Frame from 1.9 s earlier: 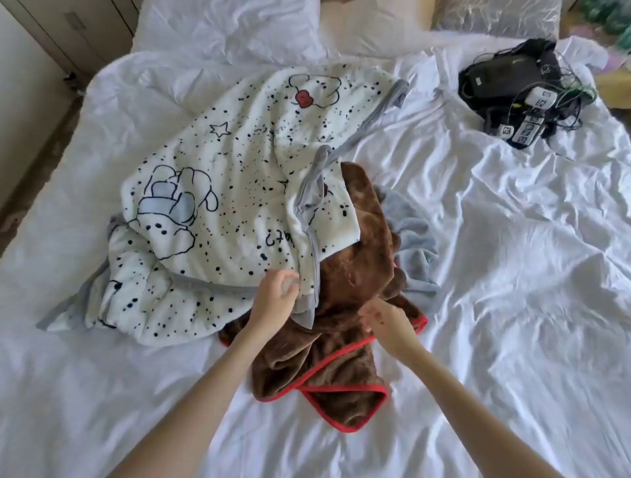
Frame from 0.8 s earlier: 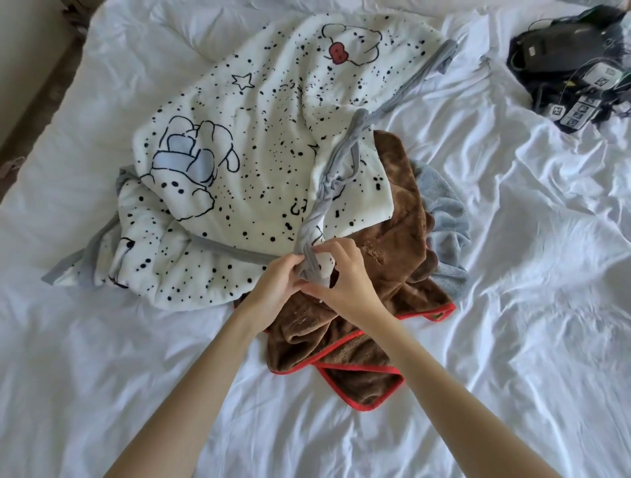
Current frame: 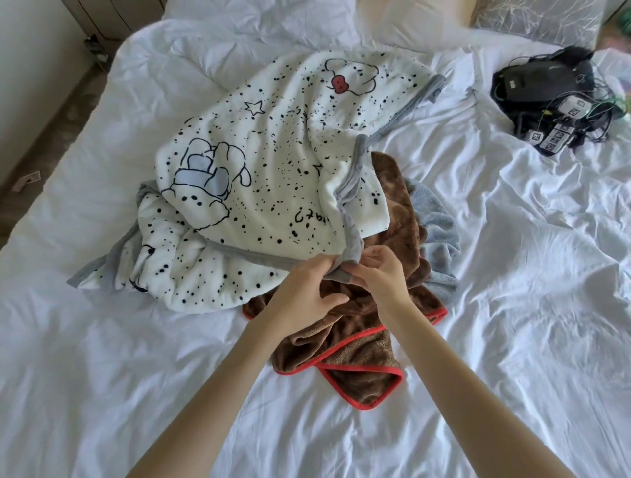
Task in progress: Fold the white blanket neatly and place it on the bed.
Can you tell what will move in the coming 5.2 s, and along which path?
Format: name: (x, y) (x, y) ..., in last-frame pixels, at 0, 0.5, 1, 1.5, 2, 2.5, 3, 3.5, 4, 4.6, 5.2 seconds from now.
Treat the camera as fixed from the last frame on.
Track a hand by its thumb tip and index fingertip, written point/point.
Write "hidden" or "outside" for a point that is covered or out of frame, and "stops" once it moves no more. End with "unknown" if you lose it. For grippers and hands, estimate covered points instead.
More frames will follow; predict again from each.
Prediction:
white speckled blanket with dog print and grey trim: (271, 187) (276, 169) (267, 189) (238, 266) (281, 284) (322, 344) (407, 295) (561, 283) (604, 374) (549, 324) (546, 330)
left hand: (345, 291)/(343, 270) (302, 215)/(308, 222) (204, 130)/(223, 135) (386, 235)/(398, 249) (342, 166)/(352, 129) unknown
right hand: (343, 263)/(358, 257) (332, 252)/(334, 245) (370, 203)/(373, 216) (403, 186)/(389, 211) (525, 289)/(522, 229) unknown

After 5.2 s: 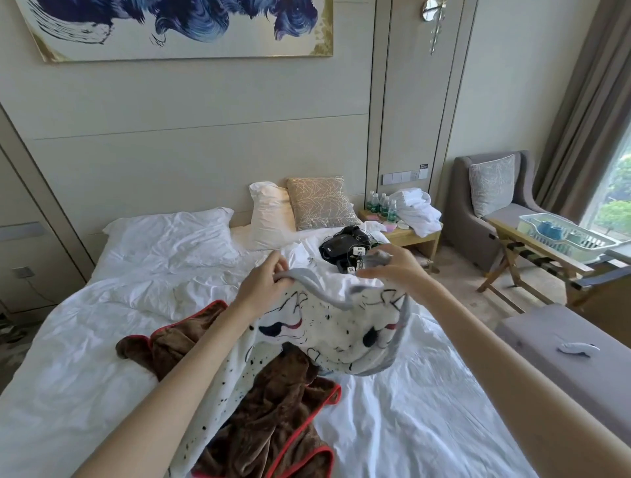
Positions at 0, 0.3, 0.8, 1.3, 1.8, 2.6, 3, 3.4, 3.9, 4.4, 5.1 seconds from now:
white speckled blanket with dog print and grey trim: (296, 330) (284, 331) (292, 328) (283, 338) (304, 322) (569, 448) outside outside outside outside outside
left hand: (294, 278)/(287, 273) (308, 269)/(312, 255) (277, 311)/(284, 302) (221, 322)/(227, 318) (185, 263)/(215, 243) (239, 186)/(285, 175) (331, 372)/(334, 366) (405, 392)/(415, 399) (347, 422)/(349, 415) (299, 444)/(299, 459) (403, 415)/(397, 430)
right hand: (356, 277)/(367, 258) (311, 280)/(317, 271) (349, 239)/(357, 248) (401, 227)/(406, 238) (480, 202)/(482, 223) outside (498, 353)/(511, 351) (420, 433)/(416, 418) (420, 387)/(428, 388) (451, 359)/(463, 367) (402, 454)/(382, 423)

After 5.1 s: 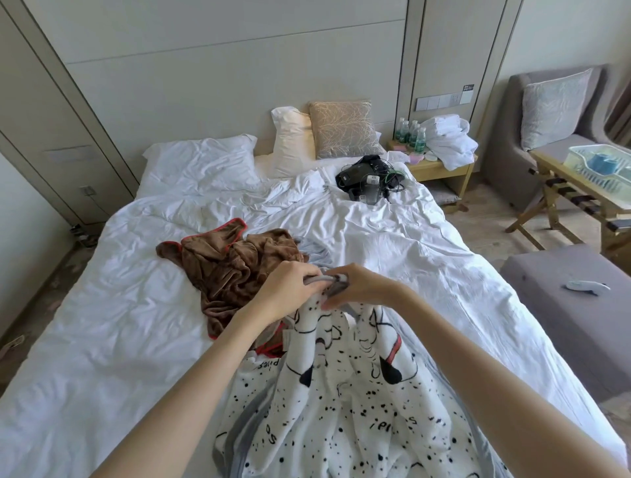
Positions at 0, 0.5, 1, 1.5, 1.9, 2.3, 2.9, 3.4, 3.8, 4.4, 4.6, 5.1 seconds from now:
white speckled blanket with dog print and grey trim: (350, 399) (347, 390) (345, 379) (350, 388) (353, 387) (357, 386) (372, 409) (374, 416) (372, 420) (375, 422) (376, 424) (373, 417)
left hand: (329, 282)/(322, 291) (297, 291)/(295, 293) (289, 262)/(279, 249) (320, 259)/(323, 255) (314, 243)/(315, 243) (327, 243)/(333, 255) (337, 272)/(329, 273) (347, 277)/(350, 279) (347, 280)/(349, 284) (343, 277)/(354, 277) (344, 270)/(357, 277) (331, 280)/(344, 272)
right hand: (323, 308)/(317, 290) (352, 283)/(360, 285) (360, 275)/(365, 266) (336, 269)/(343, 266) (335, 267)/(331, 265) (343, 254)/(342, 257) (363, 277)/(380, 268) (364, 290)/(358, 277) (357, 288)/(362, 284) (362, 273)/(358, 271) (354, 276)/(357, 274) (353, 299)/(342, 265)

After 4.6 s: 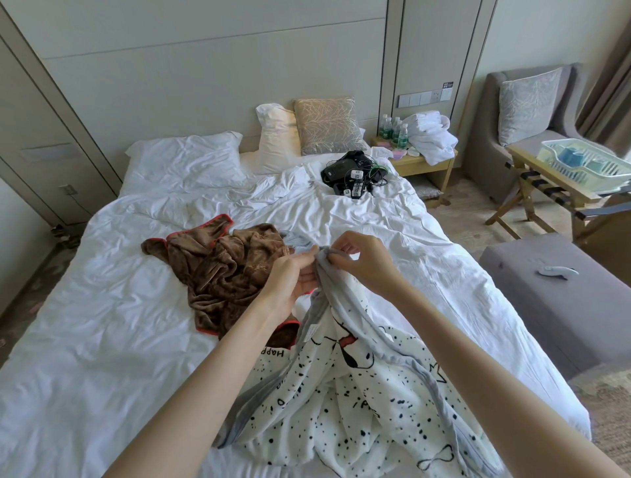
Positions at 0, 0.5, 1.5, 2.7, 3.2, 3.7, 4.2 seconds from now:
white speckled blanket with dog print and grey trim: (350, 389) (348, 383) (325, 278) (329, 353) (350, 376) (344, 365) (331, 348)
left hand: (321, 251)/(333, 257) (308, 260)/(320, 253) (177, 143)/(187, 141) (195, 282)/(203, 273) (333, 318)/(325, 303) (275, 278)/(263, 282) (235, 275)/(225, 286)
right hand: (330, 256)/(333, 255) (329, 278)/(319, 247) (356, 169)/(368, 172) (363, 322)/(367, 322) (328, 302)/(341, 295) (343, 282)/(342, 305) (384, 311)/(395, 312)

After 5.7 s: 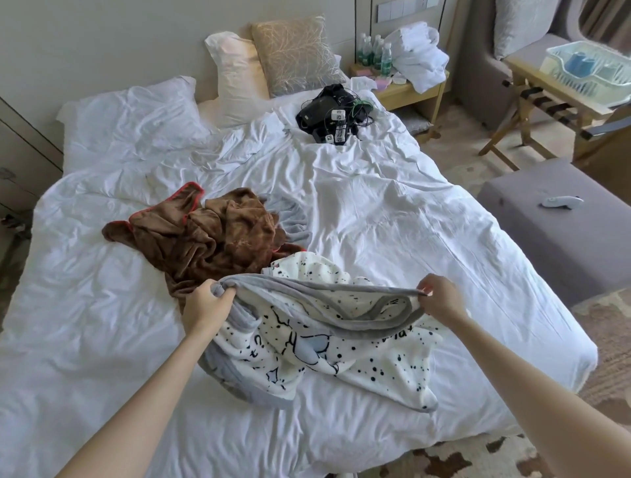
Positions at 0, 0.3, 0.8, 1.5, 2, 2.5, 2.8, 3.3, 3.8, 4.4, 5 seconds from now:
white speckled blanket with dog print and grey trim: (325, 335) (327, 330) (326, 325) (329, 324) (331, 327) (331, 347) (330, 344) (327, 338) (335, 339) (372, 358) hidden
left hand: (230, 286)/(224, 299) (240, 286)/(234, 298) (247, 299)/(236, 307) (247, 304)/(237, 313) (237, 293)/(226, 299) (233, 307)/(224, 319) (230, 306)/(224, 317) (240, 312)/(233, 322) (222, 293)/(217, 301) (73, 197)/(80, 219) unknown
right hand: (426, 300)/(420, 292) (421, 306)/(408, 303) (381, 292)/(394, 291) (401, 297)/(405, 295) (466, 283)/(458, 272) (430, 315)/(436, 311) (453, 310)/(446, 311) (447, 297)/(441, 293) (499, 289)/(486, 279) outside unknown

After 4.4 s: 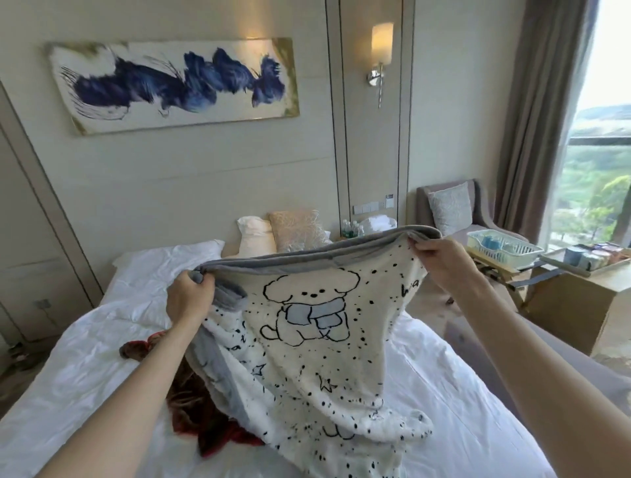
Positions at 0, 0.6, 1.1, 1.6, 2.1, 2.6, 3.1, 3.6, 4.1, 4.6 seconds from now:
white speckled blanket with dog print and grey trim: (315, 350) (256, 403) (294, 462) (349, 381) (341, 415) (336, 459) (323, 477) outside outside outside
left hand: (205, 274)/(201, 284) outside (80, 243)/(73, 258) (271, 299)/(263, 308) (300, 346)/(296, 348) (321, 376)/(324, 374) (317, 388)/(314, 377) (265, 393)/(275, 383) (200, 410)/(212, 391) (175, 456)/(182, 435)
right hand: (416, 250)/(410, 236) (626, 27)/(615, 31) (542, 180)/(508, 191) (417, 275)/(417, 284) (361, 331)/(363, 338) (332, 373)/(338, 383) (347, 408)/(318, 392) (347, 435)/(358, 421) (332, 387)/(326, 393) (381, 446)/(365, 444)

